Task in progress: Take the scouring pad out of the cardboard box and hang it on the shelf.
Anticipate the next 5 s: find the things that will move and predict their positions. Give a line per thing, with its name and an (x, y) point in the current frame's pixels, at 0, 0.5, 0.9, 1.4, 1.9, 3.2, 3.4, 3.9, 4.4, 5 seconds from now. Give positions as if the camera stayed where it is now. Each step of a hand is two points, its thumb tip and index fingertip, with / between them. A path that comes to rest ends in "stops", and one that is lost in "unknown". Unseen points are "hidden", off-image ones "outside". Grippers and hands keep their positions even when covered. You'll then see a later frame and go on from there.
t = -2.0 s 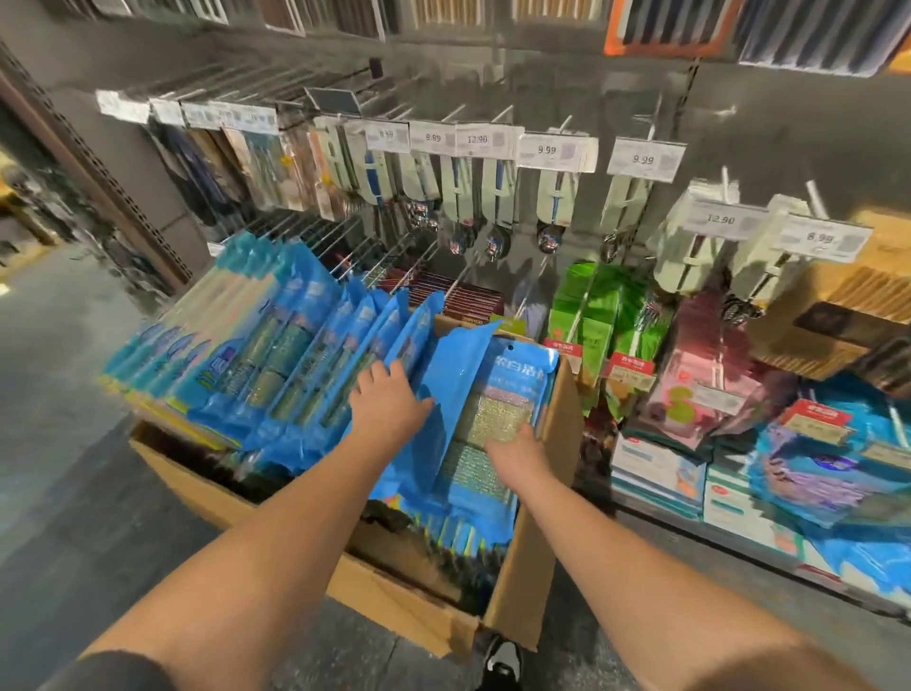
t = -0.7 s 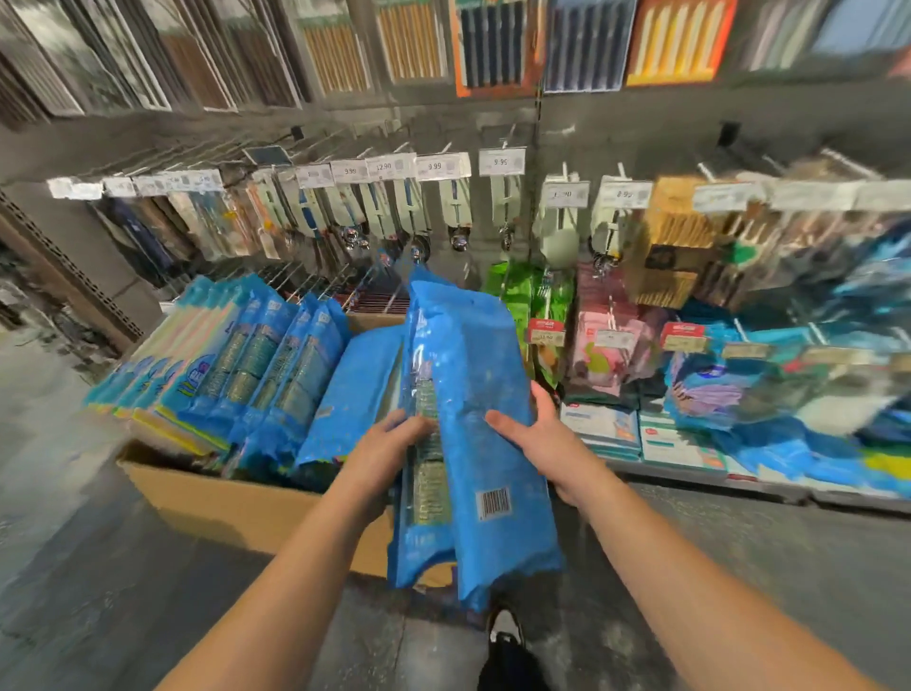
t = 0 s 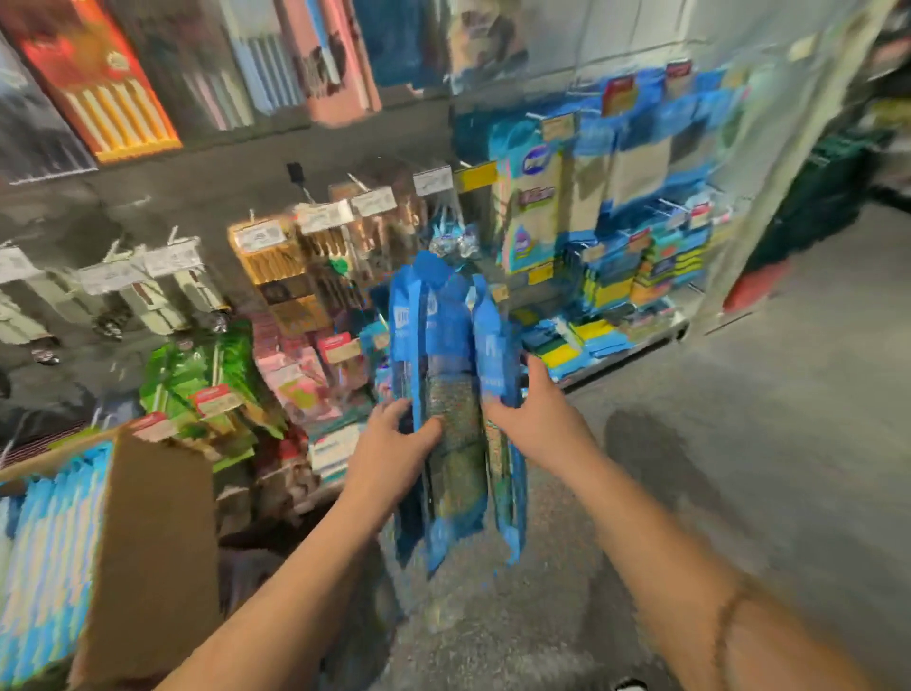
blue scouring pad pack: (497, 413) (865, 255) (882, 161) outside outside outside outside outside outside outside
blue scouring pad pack: (450, 413) (759, 255) (784, 163) (798, 48) outside outside outside outside outside outside
blue scouring pad pack: (407, 399) (713, 241) (746, 154) hidden hidden hidden hidden hidden hidden hidden
left hand: (449, 414)/(431, 417) (743, 258)/(742, 255) (778, 160)/(770, 161) (793, 49)/(787, 47) outside outside outside outside outside outside
right hand: (485, 398)/(507, 362) (886, 215)/(883, 208) (907, 129)/outside outside outside outside outside outside outside outside

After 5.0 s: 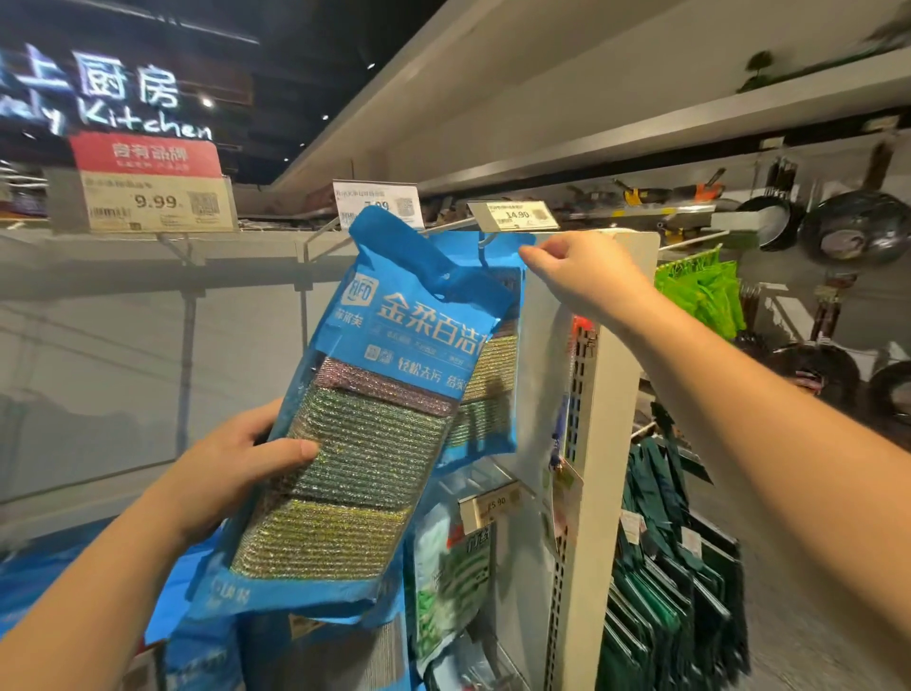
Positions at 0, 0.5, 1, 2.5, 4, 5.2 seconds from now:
blue scouring pad pack: (487, 363) hidden hidden (433, 345) stops
blue scouring pad pack: (359, 427) (389, 433) (480, 413) (500, 347) hidden (431, 329)
blue scouring pad pack: hidden hidden (332, 450) (320, 409) (446, 397) (499, 372)
left hand: (315, 464)/(339, 429) (337, 474)/(370, 435) (349, 430)/(353, 431) (314, 383)/(315, 382) (419, 402)/(429, 393) (475, 375)/(439, 347)
right hand: (519, 245)/(525, 264) (490, 280)/(491, 282) (520, 246)/(515, 252) (535, 212)/(540, 215) (525, 245)/(521, 243) (524, 209)/(525, 219)

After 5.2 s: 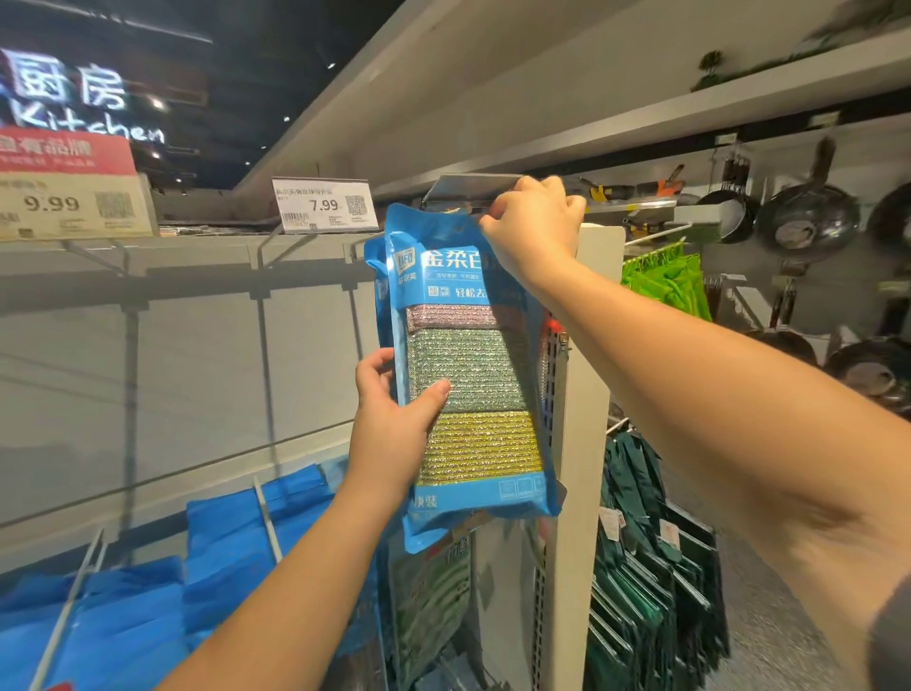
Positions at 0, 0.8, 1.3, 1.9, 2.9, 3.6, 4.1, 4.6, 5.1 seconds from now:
blue scouring pad pack: (379, 306) (349, 321) (323, 322) (299, 416) stops
blue scouring pad pack: (393, 335) (361, 330) (334, 329) (328, 378) stops
blue scouring pad pack: (467, 378) (428, 356) (395, 348) (402, 338) stops
left hand: (442, 382)/(402, 353) (418, 371)/(389, 358) (372, 371)/(342, 378) outside/(87, 690) unknown
right hand: (487, 205)/(489, 216) (447, 386)/(485, 366) (408, 388)/(442, 375) outside/(306, 648) unknown

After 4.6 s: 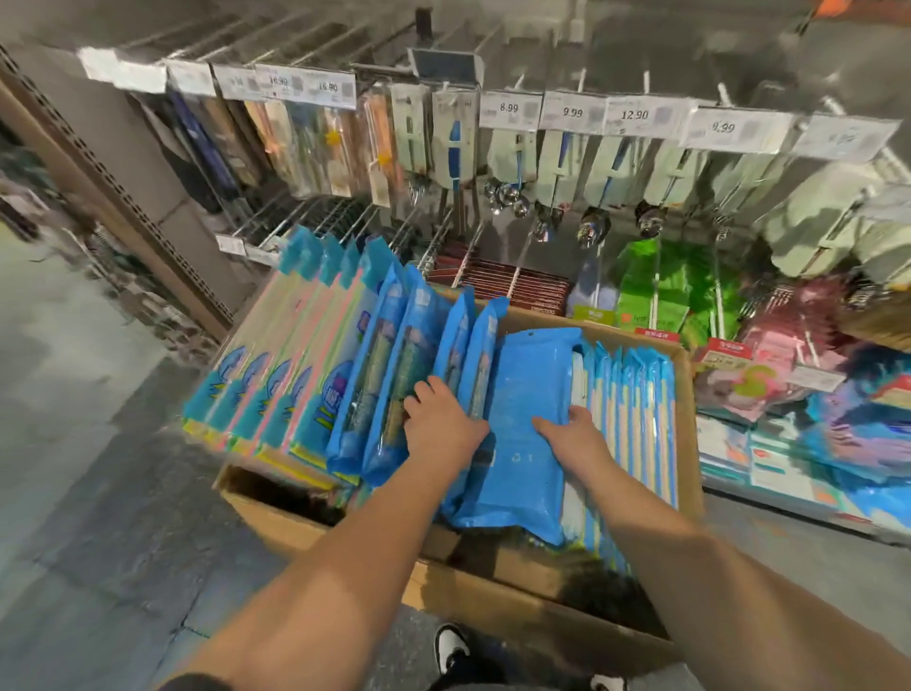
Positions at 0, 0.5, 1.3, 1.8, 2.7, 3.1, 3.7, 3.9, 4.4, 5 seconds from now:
blue scouring pad pack: (524, 427) (600, 429) outside outside hidden hidden hidden hidden hidden hidden
blue scouring pad pack: (477, 385) (521, 391) outside outside outside outside hidden hidden hidden hidden
blue scouring pad pack: (450, 356) (490, 341) outside hidden hidden hidden hidden hidden hidden hidden
left hand: (486, 421)/(428, 376) (513, 411)/(464, 352) outside outside unknown
right hand: (530, 417)/(555, 414) (608, 411)/(617, 411) outside outside unknown

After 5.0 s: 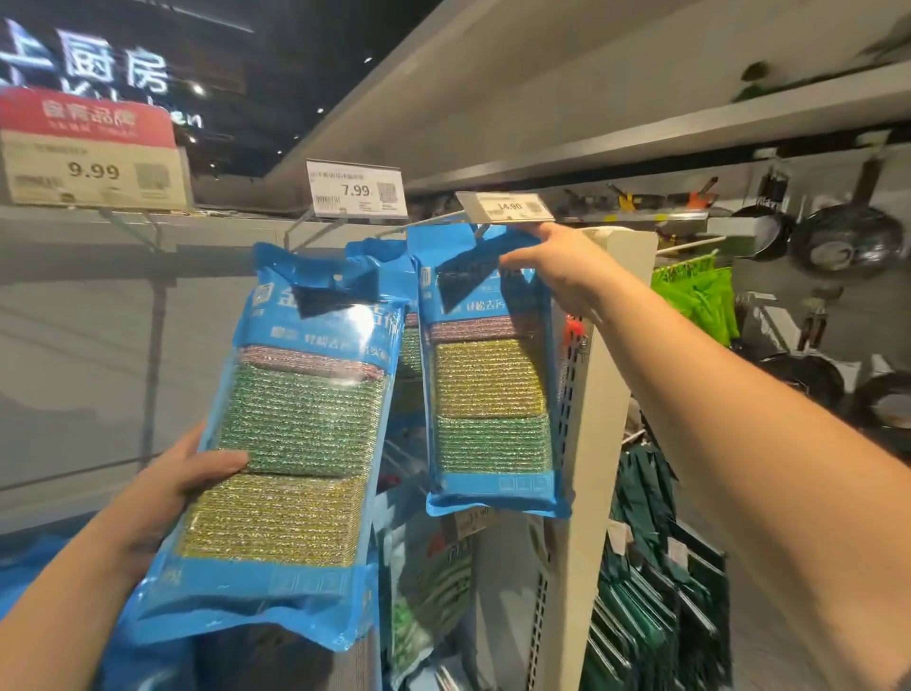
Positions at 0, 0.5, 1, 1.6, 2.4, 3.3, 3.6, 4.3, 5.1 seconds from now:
blue scouring pad pack: (488, 370) (423, 338) (426, 347) (410, 304) stops
blue scouring pad pack: (292, 449) (291, 461) (318, 474) (396, 482) (468, 382) (473, 366) (475, 367) (461, 369) (426, 350)
blue scouring pad pack: hidden hidden hidden (244, 623) (399, 577) (412, 554) (420, 557) (419, 541) (305, 472)
left hand: (234, 471)/(263, 403) (248, 488)/(266, 425) (254, 536)/(289, 441) (362, 510)/(362, 441) (421, 456)/(412, 417) (434, 422)/(410, 393) (446, 430)/(415, 396) (439, 420)/(401, 397) (292, 439)/(269, 431)
right hand: (502, 260)/(504, 233) (444, 276)/(468, 245) (461, 280)/(481, 271) (456, 318)/(456, 313) (499, 243)/(529, 219) (494, 236)/(504, 225) (496, 238)/(504, 226) (472, 273)/(486, 251) (430, 328)/(463, 292)

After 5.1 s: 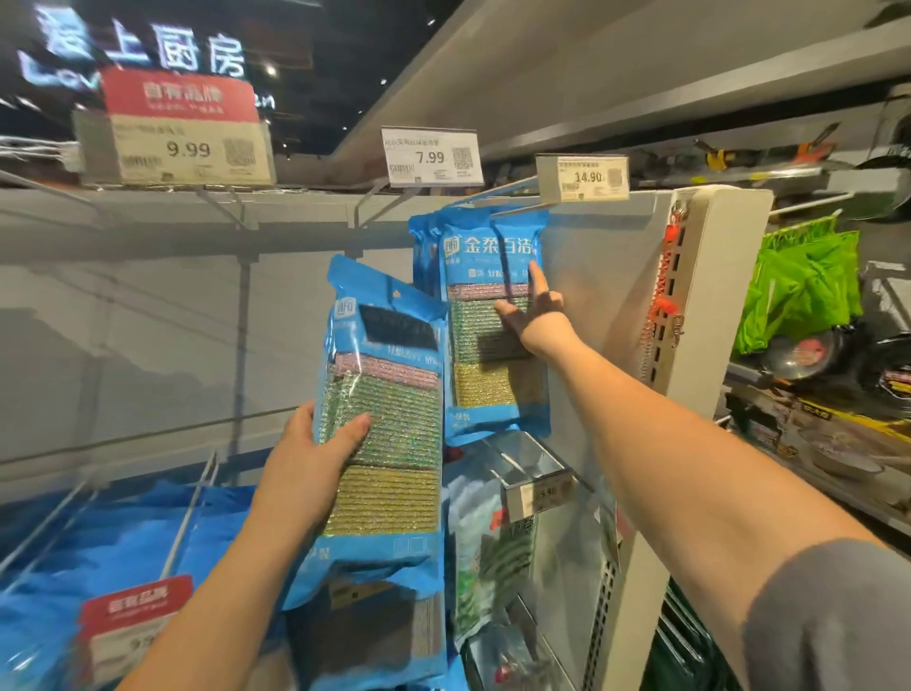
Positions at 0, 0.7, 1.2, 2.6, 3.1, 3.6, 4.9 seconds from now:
blue scouring pad pack: (494, 325) (479, 257) hidden (450, 302) (430, 336) hidden hidden
blue scouring pad pack: (377, 442) (510, 383) (546, 341) (499, 313) (523, 320) (523, 320) hidden
left hand: (366, 410)/(345, 401) (491, 384)/(480, 366) (542, 334)/(525, 324) (484, 342)/(442, 344) (397, 525)/(395, 529) unknown
right hand: (498, 302)/(534, 264) (603, 204)/(593, 168) (586, 224)/(578, 202) (502, 364)/(536, 331) (499, 552)/(509, 531) outside unknown

